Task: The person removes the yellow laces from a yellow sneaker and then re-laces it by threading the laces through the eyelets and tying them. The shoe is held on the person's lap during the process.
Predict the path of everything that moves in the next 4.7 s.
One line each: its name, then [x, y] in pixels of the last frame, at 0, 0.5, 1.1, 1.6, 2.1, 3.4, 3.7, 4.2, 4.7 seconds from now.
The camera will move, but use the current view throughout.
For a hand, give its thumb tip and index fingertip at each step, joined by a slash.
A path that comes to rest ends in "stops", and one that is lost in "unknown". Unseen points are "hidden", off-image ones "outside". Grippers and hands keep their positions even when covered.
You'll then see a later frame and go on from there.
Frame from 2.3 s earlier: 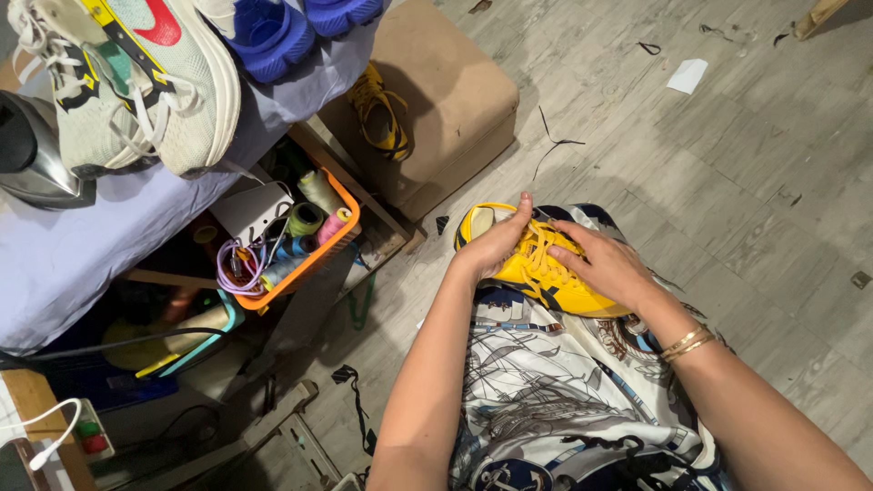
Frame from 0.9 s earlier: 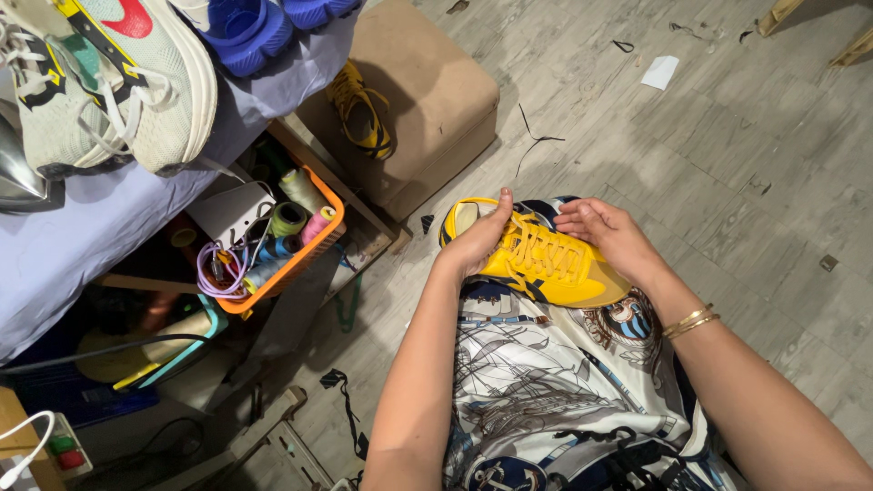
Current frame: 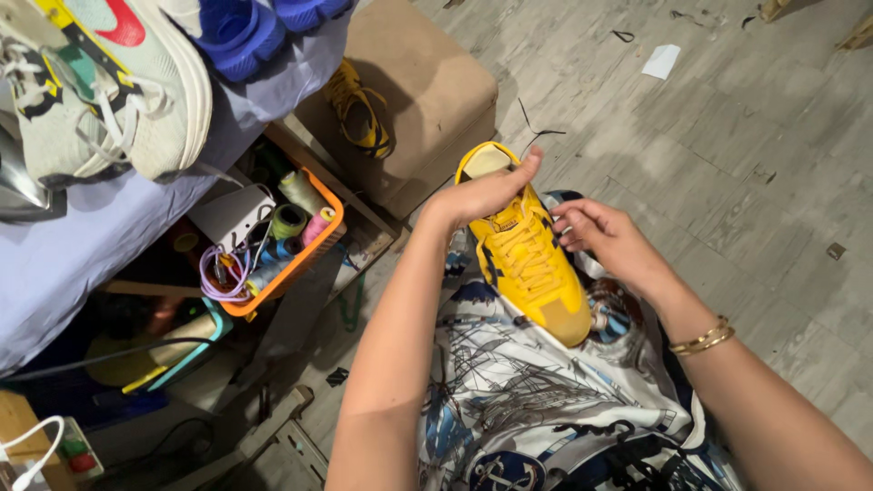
yellow sneaker with black stripes: [524, 248] [541, 279] [550, 286] [539, 284] [539, 255] [543, 254] stops
yellow shoelace: [525, 252] [541, 277] [579, 251] [533, 271] [534, 267] [529, 251] stops
left hand: [537, 155]/[528, 202] [571, 192]/[542, 238] [560, 211]/[558, 217] [553, 184]/[525, 232] [540, 203]/[527, 214] [528, 261]/[522, 245] [508, 252]/[508, 247] [515, 248]/[512, 239] [520, 245]/[521, 244]
right hand: [573, 215]/[555, 214] [552, 272]/[548, 257] [662, 208]/[671, 202] [539, 279]/[525, 259] [517, 358]/[516, 349] [539, 253]/[536, 243] [547, 250]/[545, 243] [547, 250]/[543, 241] [552, 245]/[547, 236]

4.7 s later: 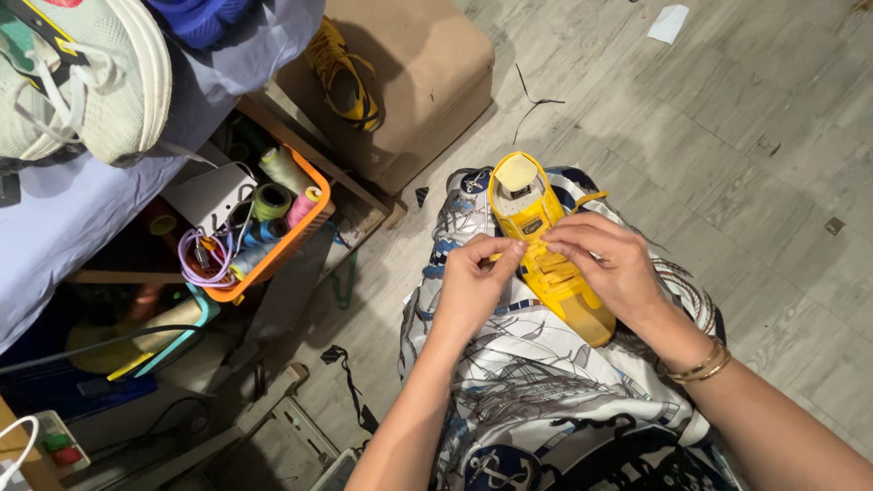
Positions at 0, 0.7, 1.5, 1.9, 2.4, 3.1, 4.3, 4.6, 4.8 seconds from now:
yellow shoelace: [537, 248] [535, 253] [536, 250] [539, 251] [536, 257] [539, 252] [545, 227] [528, 230] [548, 234]
left hand: [522, 247]/[524, 245] [526, 257]/[530, 254] [522, 256]/[532, 249] [532, 268]/[536, 258] [527, 261]/[536, 259] [528, 260]/[535, 263] [476, 196]/[487, 203] [475, 213]/[447, 191] [539, 247]/[530, 234]
right hand: [557, 248]/[552, 238] [550, 252]/[549, 246] [544, 268]/[546, 253] [546, 264]/[545, 259] [547, 264]/[540, 259] [550, 259]/[538, 234] [558, 268]/[582, 199] [557, 273]/[567, 210] [556, 275]/[567, 211]

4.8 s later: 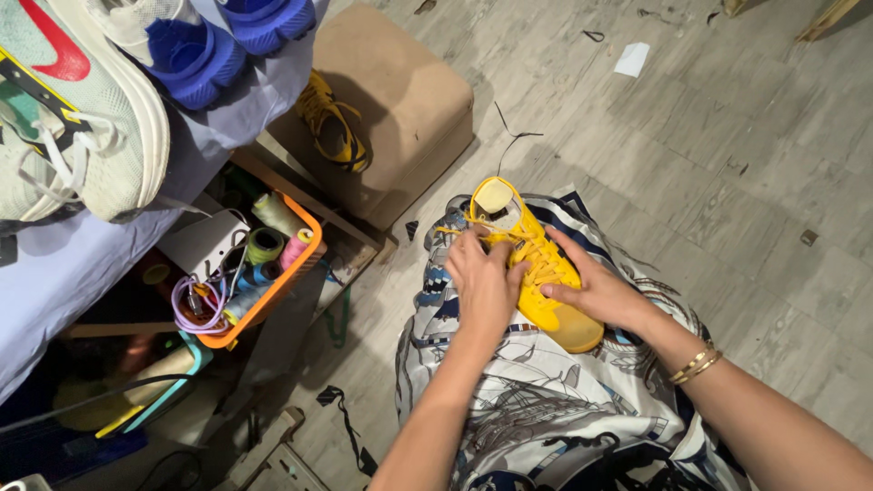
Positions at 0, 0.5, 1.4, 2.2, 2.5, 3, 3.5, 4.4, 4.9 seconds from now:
yellow shoelace: [529, 251] [532, 256] [531, 270] [534, 263] [526, 275] [537, 280] [519, 272] [535, 277] [529, 280]
left hand: [522, 264]/[512, 252] [524, 267]/[512, 262] [517, 260]/[512, 266] [530, 273]/[507, 249] [467, 241]/[471, 238] [517, 293]/[518, 294] [451, 250]/[445, 239] [493, 241]/[491, 233] [492, 255]/[497, 243]
right hand: [541, 290]/[547, 228] [542, 294]/[544, 232] [541, 224]/[530, 212] [537, 215]/[537, 220] [530, 229]/[532, 225] [529, 231]/[519, 225] [522, 230]/[507, 224] [522, 227]/[515, 230] [524, 258]/[524, 248]

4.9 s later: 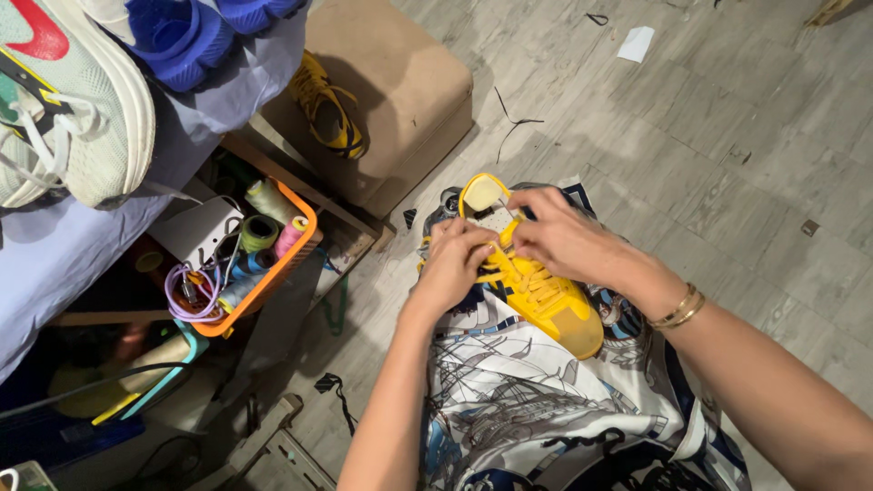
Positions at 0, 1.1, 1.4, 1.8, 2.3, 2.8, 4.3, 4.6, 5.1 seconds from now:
yellow sneaker with black stripes: [532, 271] [533, 272] [534, 268] [533, 267] [530, 268] [532, 266] [510, 227] [507, 236] [507, 234]
yellow shoelace: [529, 277] [526, 275] [535, 242] [531, 269] [537, 257] [537, 268] [513, 241] stops
left hand: [492, 251]/[497, 239] [490, 253]/[495, 243] [489, 252]/[494, 240] [488, 252]/[494, 243] [484, 255]/[490, 248] [499, 253]/[490, 250] [496, 236]/[492, 209] [508, 239]/[508, 238] [500, 233]/[501, 249]
right hand: [524, 254]/[524, 245] [528, 248]/[527, 239] [564, 187]/[565, 165] [526, 245]/[525, 239] [552, 211]/[554, 200] [538, 242]/[538, 221] [519, 259]/[534, 252] [522, 278]/[522, 270] [508, 281]/[513, 278]

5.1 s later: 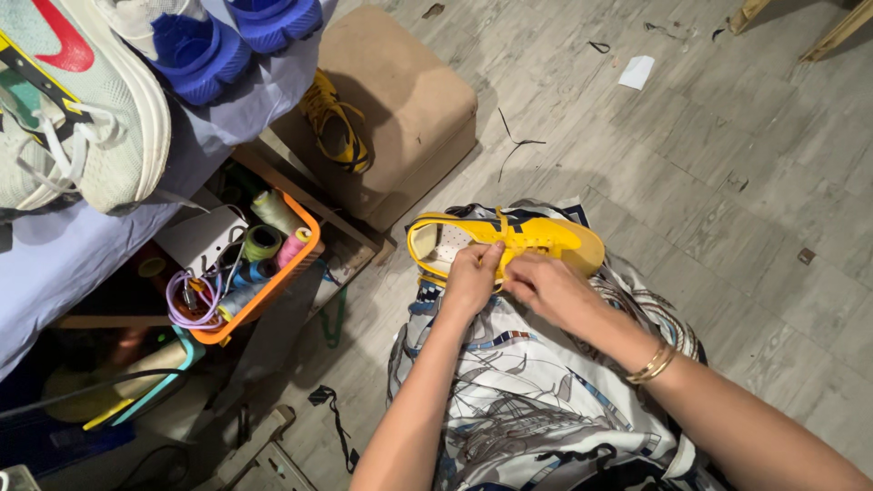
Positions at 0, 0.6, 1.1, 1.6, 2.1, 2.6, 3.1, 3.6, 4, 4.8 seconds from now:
yellow sneaker with black stripes: [507, 243] [509, 244] [508, 241] [509, 244] [507, 242] [504, 241] [508, 274] stops
yellow shoelace: [513, 245] [520, 252] [514, 289] [506, 290] [512, 304] [540, 314] [521, 329] stops
left hand: [501, 241]/[501, 258] [501, 239]/[502, 253] [495, 224]/[498, 259] [493, 221]/[503, 248] [492, 217]/[502, 248] [501, 242]/[499, 235] [497, 239]/[491, 224] [493, 240]/[491, 231] [494, 241]/[492, 238] [496, 245]/[497, 238]
right hand: [508, 289]/[513, 286] [512, 305]/[513, 305] [510, 270]/[522, 271] [512, 359]/[515, 361] [508, 307]/[516, 309] [543, 262]/[557, 258] [516, 286]/[508, 274] [510, 280]/[501, 271] [521, 275]/[499, 263] [526, 258]/[519, 251]

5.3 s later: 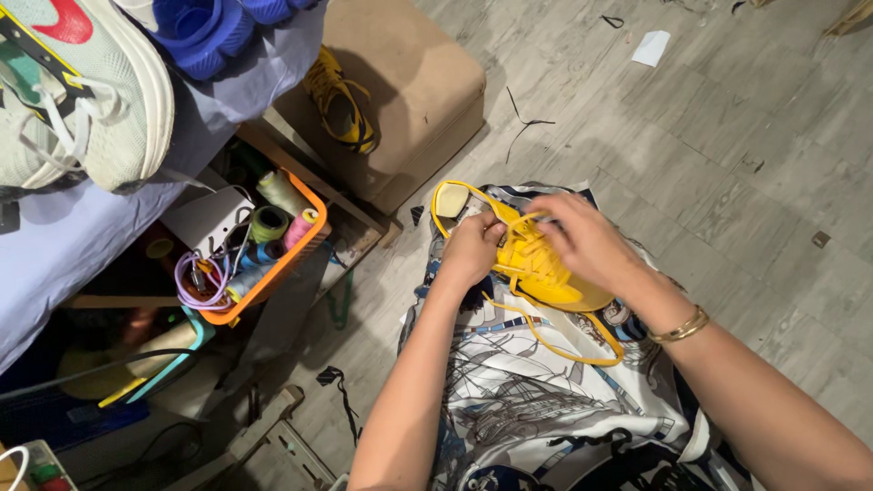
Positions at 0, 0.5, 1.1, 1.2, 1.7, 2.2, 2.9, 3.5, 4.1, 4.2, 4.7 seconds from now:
yellow sneaker with black stripes: [521, 254] [519, 252] [520, 249] [521, 248] [516, 246] [525, 251] [512, 227] stops
yellow shoelace: [529, 278] [526, 300] [526, 289] [527, 289] [521, 289] [530, 269] [531, 257] [540, 251] [535, 234] [531, 231] [518, 294]
left hand: [503, 225]/[505, 218] [500, 258]/[501, 215] [512, 249]/[501, 198] [512, 252]/[502, 207] [502, 256]/[508, 245] [503, 263]/[500, 260] [503, 236]/[503, 237] [505, 241]/[506, 227] [508, 235]/[509, 228] [511, 237]/[512, 226] [498, 213]/[506, 220]
right hand: [539, 232]/[533, 210] [520, 258]/[516, 247] [523, 239]/[524, 233] [523, 240]/[524, 231] [518, 241]/[518, 233] [566, 178]/[572, 140] [538, 257]/[540, 252] [546, 242]/[547, 243] [539, 231]/[544, 214] [540, 226]/[540, 215] [538, 258]/[515, 246]

